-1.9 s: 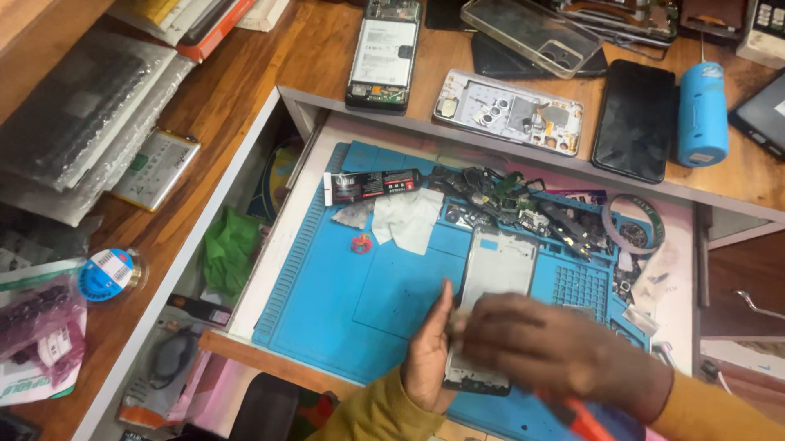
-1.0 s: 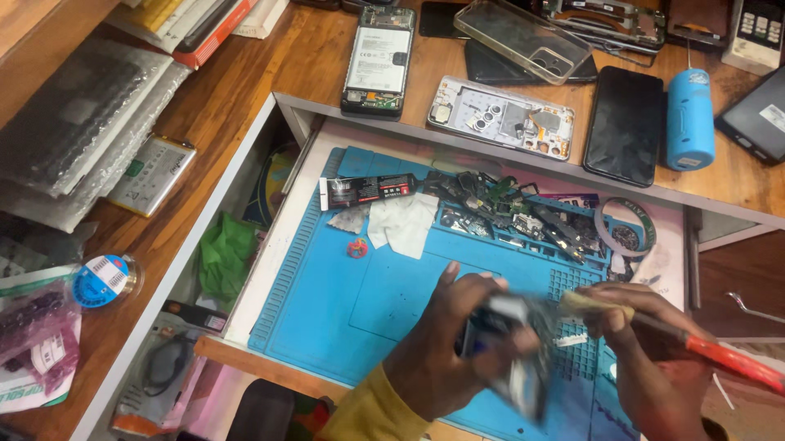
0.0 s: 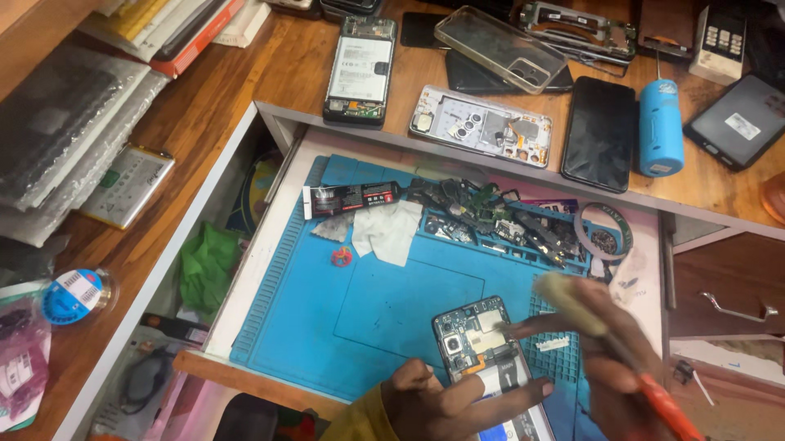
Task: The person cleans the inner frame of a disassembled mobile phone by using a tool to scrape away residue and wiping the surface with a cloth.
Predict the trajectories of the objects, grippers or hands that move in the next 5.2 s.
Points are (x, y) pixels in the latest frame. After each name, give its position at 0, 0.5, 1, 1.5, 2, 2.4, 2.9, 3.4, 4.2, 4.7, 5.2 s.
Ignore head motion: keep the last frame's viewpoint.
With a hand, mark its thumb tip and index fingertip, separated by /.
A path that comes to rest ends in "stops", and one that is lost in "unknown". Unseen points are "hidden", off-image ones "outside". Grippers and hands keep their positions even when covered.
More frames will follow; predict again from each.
phone chassis with black rim and silver inner plate: (495, 386) (491, 378) (460, 322) (454, 321) (461, 316) (451, 312) (446, 311) (426, 295) (440, 302) (430, 305) (427, 301)
red-handled paintbrush: (632, 367) (687, 331) (608, 353) (535, 343) (520, 361) (551, 337) (589, 328) (516, 372) (571, 321) (506, 432) (552, 375)
left hand: (513, 416)/(538, 385) (501, 392)/(480, 380) (469, 320)/(415, 246) (457, 317)/(425, 255) (459, 322)/(428, 257) (458, 320)/(432, 268) (453, 317)/(413, 269) (437, 300)/(392, 267) (430, 288)/(400, 252) (421, 291)/(399, 264) (411, 284)/(383, 259)
right hand: (605, 340)/(583, 286) (637, 299)/(637, 267) (540, 308)/(555, 278) (509, 324)/(475, 272) (492, 332)/(465, 283) (519, 291)/(514, 254) (508, 297)/(506, 276) (477, 355)/(471, 332) (491, 294)/(486, 268) (486, 420)/(452, 395) (510, 360)/(492, 332)

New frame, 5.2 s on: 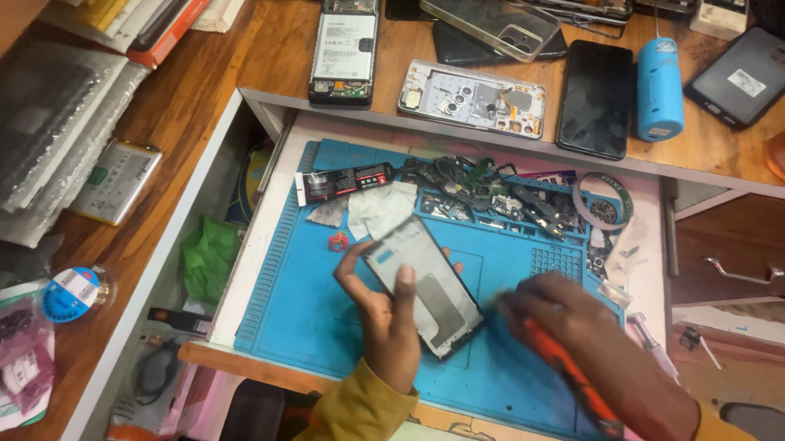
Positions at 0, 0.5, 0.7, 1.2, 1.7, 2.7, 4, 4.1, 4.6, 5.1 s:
phone chassis with black rim and silver inner plate: (423, 287) (408, 284) (418, 294) (439, 295) (442, 296) (494, 307) (469, 347) (470, 348) (462, 355) (469, 350)
red-handled paintbrush: (552, 355) (687, 278) (687, 298) (657, 257) stops
small metal razor blade: (556, 295) (556, 295) (556, 295) (557, 298) hidden hidden (537, 290) (500, 299) (453, 288) (452, 292)
left hand: (406, 270)/(377, 246) (381, 269)/(344, 244) (390, 273)/(363, 241) (439, 290)/(386, 238) (452, 297)/(402, 232) (388, 281)/(439, 237) (415, 294)/(475, 262) (413, 306)/(460, 271) (419, 321)/(441, 276) (426, 331)/(454, 280)
right hand: (510, 342)/(491, 315) (659, 312)/(674, 307) (670, 335)/(692, 343) (577, 310)/(579, 288) (575, 307)/(567, 282) (573, 327)/(567, 319) (538, 306)/(548, 284) (507, 318)/(515, 301) (460, 299)/(473, 284) (451, 297)/(463, 282)

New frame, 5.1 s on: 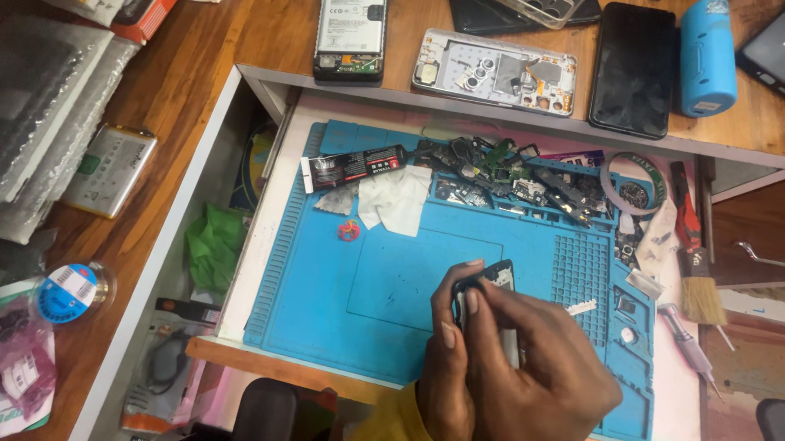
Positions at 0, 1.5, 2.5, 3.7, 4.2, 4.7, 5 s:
left hand: (442, 330)/(471, 272) (433, 334)/(464, 276) (433, 333)/(461, 275) (429, 329)/(462, 274) (436, 329)/(467, 270) (443, 315)/(481, 262) (441, 311)/(489, 265)
right hand: (470, 293)/(484, 278) (472, 302)/(488, 285) (477, 298)/(484, 278) (474, 303)/(485, 283) (470, 309)/(482, 292) (477, 297)/(487, 277) (477, 300)/(485, 276)

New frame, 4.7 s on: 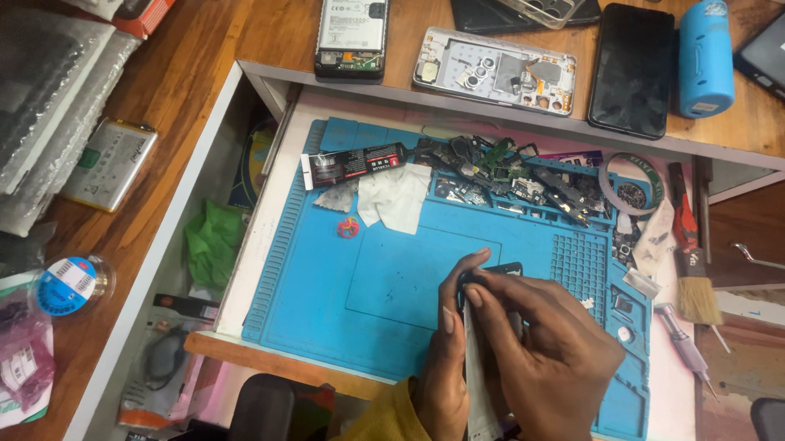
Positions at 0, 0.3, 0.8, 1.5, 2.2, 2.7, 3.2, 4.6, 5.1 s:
small metal razor blade: (466, 281) (469, 284) (473, 276) (478, 265) (471, 273) (472, 287) hidden (474, 279) (468, 284)
left hand: (444, 310)/(482, 257) (442, 306)/(490, 261) (437, 287)/(498, 257) (441, 283)/(496, 253) (442, 291)/(491, 267) (449, 280)/(502, 263) (449, 280)/(502, 265) (446, 278)/(494, 260) (445, 275)/(496, 257)
right hand: (478, 292)/(489, 273) (478, 295)/(486, 271) (477, 308)/(486, 286) (489, 285)/(492, 255) (483, 286)/(487, 261) (485, 308)/(486, 278) (485, 316)/(488, 291) (484, 299)/(485, 273) (482, 302)/(484, 276)

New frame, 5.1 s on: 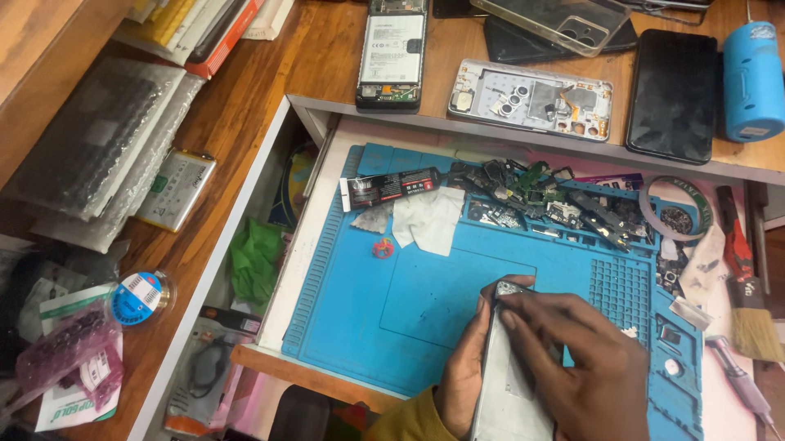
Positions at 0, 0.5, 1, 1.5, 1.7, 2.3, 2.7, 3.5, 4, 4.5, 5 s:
phone chassis with black rim and silver inner plate: (519, 374) (517, 376) (520, 375) (519, 375) (519, 374) (517, 377) (518, 377) (511, 373) (507, 373) (502, 364) (494, 359)
left hand: (476, 296)/(528, 280) (482, 299)/(526, 285) (484, 298)/(529, 284) (485, 298)/(527, 284) (484, 297)/(529, 284) (484, 297)/(531, 287) (477, 295)/(527, 286) (468, 294)/(512, 283) (468, 295)/(509, 280) (461, 287)/(501, 271) (455, 282)/(492, 268)
right hand: (514, 324)/(516, 299) (513, 329)/(513, 304) (520, 322)/(521, 297) (519, 323)/(521, 297) (519, 323)/(520, 297) (517, 325)/(521, 302) (511, 347)/(508, 320) (503, 360)/(498, 335) (500, 367)/(497, 342) (494, 383)/(487, 363) (487, 406)/(479, 380)

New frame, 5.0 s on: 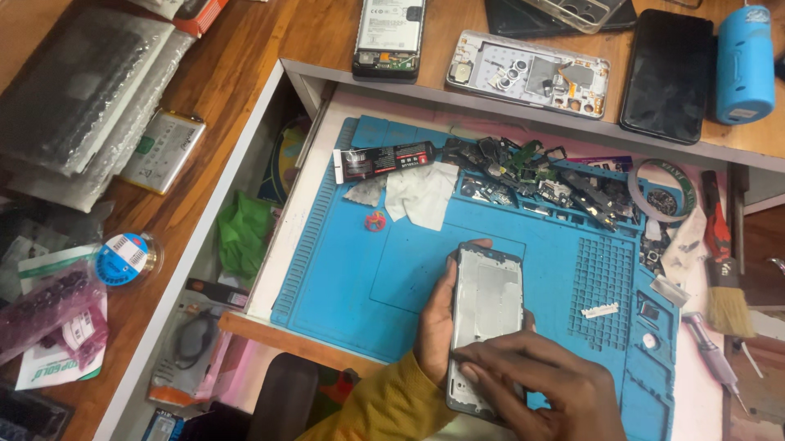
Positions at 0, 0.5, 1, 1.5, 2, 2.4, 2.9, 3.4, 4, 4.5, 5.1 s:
phone chassis with black rim and silver inner plate: (485, 333) (483, 327) (483, 329) (482, 327) (484, 328) (484, 328) (481, 340) (494, 344) (516, 355) (536, 340) (532, 326)
left hand: (449, 256)/(487, 244) (445, 255)/(485, 246) (447, 257)/(485, 253) (448, 256)/(484, 251) (446, 256)/(483, 251) (447, 249)/(482, 246) (462, 249)/(502, 252) (474, 240)/(538, 242) (497, 233)/(577, 238) (482, 254)/(546, 249) (578, 374)/(494, 268)
right hand: (476, 377)/(470, 352) (470, 403)/(462, 385) (472, 411)/(462, 394) (472, 396)/(466, 376) (469, 395)/(460, 370) (470, 403)/(456, 384) (502, 393)/(471, 389) (708, 263)/(697, 274) (591, 350)/(568, 342) (598, 326)/(584, 307) (658, 298)/(611, 272)

